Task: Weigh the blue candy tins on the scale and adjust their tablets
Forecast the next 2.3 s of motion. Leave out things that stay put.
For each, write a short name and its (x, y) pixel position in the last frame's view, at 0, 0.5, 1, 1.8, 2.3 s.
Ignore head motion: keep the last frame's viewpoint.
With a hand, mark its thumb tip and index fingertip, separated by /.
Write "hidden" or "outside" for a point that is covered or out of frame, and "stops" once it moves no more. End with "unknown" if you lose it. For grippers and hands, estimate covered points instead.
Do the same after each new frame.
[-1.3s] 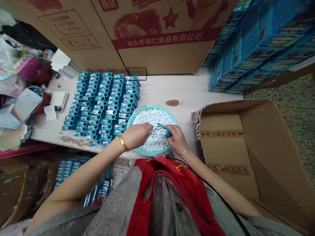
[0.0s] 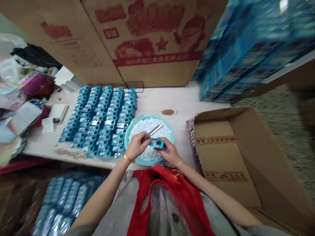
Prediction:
metal scoop: (154, 131) hidden hidden (151, 139) (141, 148)
blue candy tin: (157, 144) (164, 141) (172, 138) (163, 144) (155, 159)

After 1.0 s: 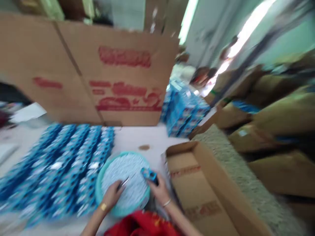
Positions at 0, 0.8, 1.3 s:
metal scoop: hidden (131, 179) (120, 192)
blue candy tin: (150, 176) (143, 184) (135, 205)
right hand: (149, 180)/(148, 172) (143, 189)/(142, 180) (135, 212)/(133, 199)

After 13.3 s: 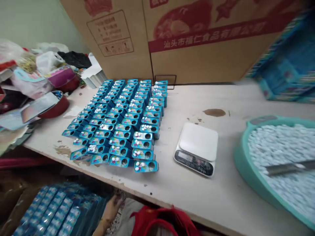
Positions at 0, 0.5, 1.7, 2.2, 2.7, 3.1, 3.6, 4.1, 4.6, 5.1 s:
blue candy tin: (146, 167) (146, 167) (188, 149) (205, 155) (198, 149) stops
handful of white tablets: hidden hidden hidden hidden hidden hidden hidden hidden outside (226, 151)
left hand: (122, 198)/(121, 202) (137, 194)/(139, 184) (201, 163)/(194, 158) (218, 166)/(215, 161) (174, 193)/(175, 175) (178, 187)/(178, 171) (202, 174)/(203, 145) (217, 171)/(220, 149) (217, 166)/(225, 143) (191, 171)/(195, 156)

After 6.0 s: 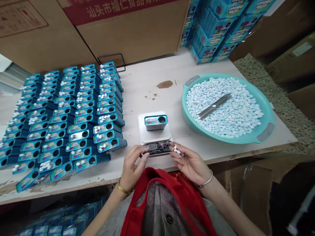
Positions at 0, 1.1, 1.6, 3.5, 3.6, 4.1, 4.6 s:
blue candy tin: (156, 123) (156, 123) (156, 123) (139, 63) (141, 60) (144, 63) (144, 63)
blue candy tin: (111, 145) (111, 145) (111, 145) (111, 145) (111, 145) (117, 143) (156, 122)
handful of white tablets: (177, 151) (173, 117) hidden (183, 146) (184, 145) (187, 152) (187, 153)
left hand: (148, 155)/(151, 152) (148, 157)/(151, 157) (145, 147)/(148, 149) (140, 59)/(141, 54) (140, 62)/(141, 53) (117, 152)/(114, 150) (158, 125)/(153, 124)
right hand: (177, 145)/(173, 143) (170, 107)/(168, 115) (167, 111)/(163, 116) (180, 132)/(176, 141) (181, 134)/(177, 141) (183, 141)/(179, 145) (187, 147)/(186, 149)

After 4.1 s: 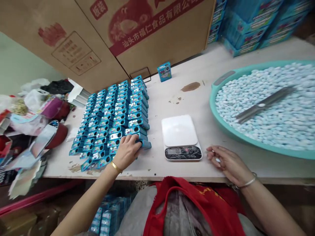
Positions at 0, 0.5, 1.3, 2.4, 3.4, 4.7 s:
blue candy tin: (143, 142) (177, 124) (178, 123) (178, 123) (178, 123) (157, 70)
handful of white tablets: (218, 159) (217, 160) (215, 159) (188, 141) (213, 152) (199, 141)
left hand: (142, 150)/(140, 148) (179, 127)/(174, 126) (157, 129)/(156, 121) (171, 126)/(174, 125) (163, 120)/(163, 116) (158, 73)/(159, 67)
right hand: (211, 146)/(207, 150) (216, 153)/(215, 156) (214, 150)/(208, 151) (186, 133)/(181, 135) (211, 143)/(205, 142) (198, 131)/(193, 137)

